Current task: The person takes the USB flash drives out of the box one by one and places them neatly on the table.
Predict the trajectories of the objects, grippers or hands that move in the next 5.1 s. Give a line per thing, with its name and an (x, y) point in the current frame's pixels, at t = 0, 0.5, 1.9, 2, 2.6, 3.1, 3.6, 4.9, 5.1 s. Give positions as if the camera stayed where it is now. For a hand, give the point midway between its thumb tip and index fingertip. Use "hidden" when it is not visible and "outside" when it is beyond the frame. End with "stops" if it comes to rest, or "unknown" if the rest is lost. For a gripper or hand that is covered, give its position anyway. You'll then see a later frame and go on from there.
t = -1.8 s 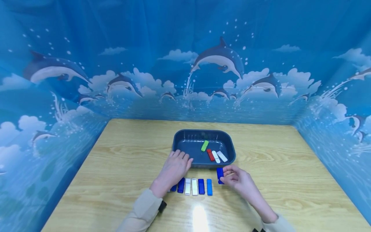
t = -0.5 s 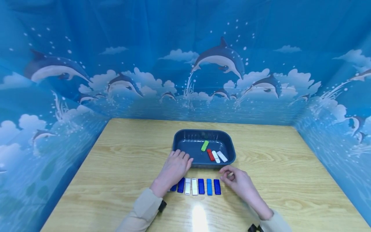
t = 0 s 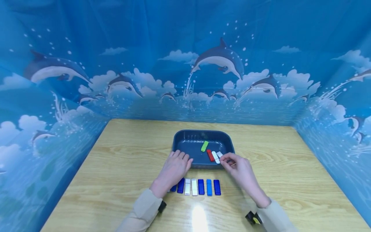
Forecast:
green USB flash drive: (205, 146) (205, 146) (206, 149) (207, 149) (208, 146) (213, 149) (224, 161) (225, 188) (225, 188)
right hand: (220, 162) (213, 147) (207, 150) (207, 150) (208, 146) (212, 147) (223, 157) (225, 185) (227, 180)

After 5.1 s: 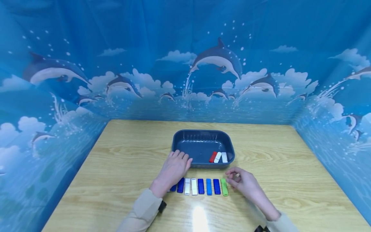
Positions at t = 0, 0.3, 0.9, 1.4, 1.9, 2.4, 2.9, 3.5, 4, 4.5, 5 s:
red USB flash drive: (213, 157) (213, 157) (213, 157) (213, 157) (212, 159) (211, 156) (211, 156) (207, 157) (208, 149) (216, 149) (229, 160)
right hand: (226, 179) (228, 169) (218, 152) (213, 158) (210, 157) (208, 156) (211, 159) (209, 159) (209, 151) (217, 149) (229, 159)

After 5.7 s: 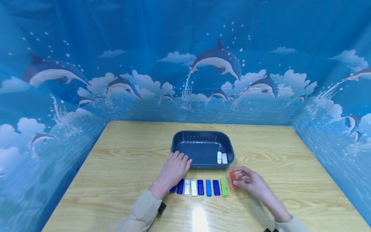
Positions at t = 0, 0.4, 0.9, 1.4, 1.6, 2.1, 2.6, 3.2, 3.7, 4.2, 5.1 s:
red USB flash drive: (234, 180) (232, 187) stops
white rounded USB flash drive: (219, 157) (219, 157) (219, 157) (219, 157) (219, 157) (219, 157) (218, 158) (213, 156) (211, 154) (216, 149) (241, 170)
right hand: (233, 178) (231, 185) (231, 183) (232, 172) (231, 162) (218, 153) (218, 156) (213, 157) (210, 154) (215, 148) (240, 168)

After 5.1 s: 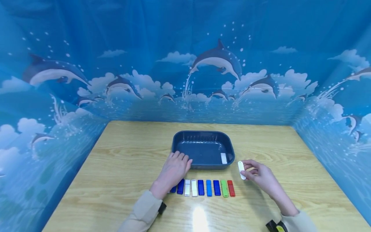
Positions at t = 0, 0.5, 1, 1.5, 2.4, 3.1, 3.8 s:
white rounded USB flash drive: (242, 170) (239, 183) (239, 186) (239, 189) stops
white rectangular USB flash drive: (224, 159) (224, 159) (224, 159) (224, 159) (224, 159) (218, 158) (212, 157)
right hand: (241, 168) (237, 182) (236, 184) (238, 179) (222, 152) (219, 155) (210, 157)

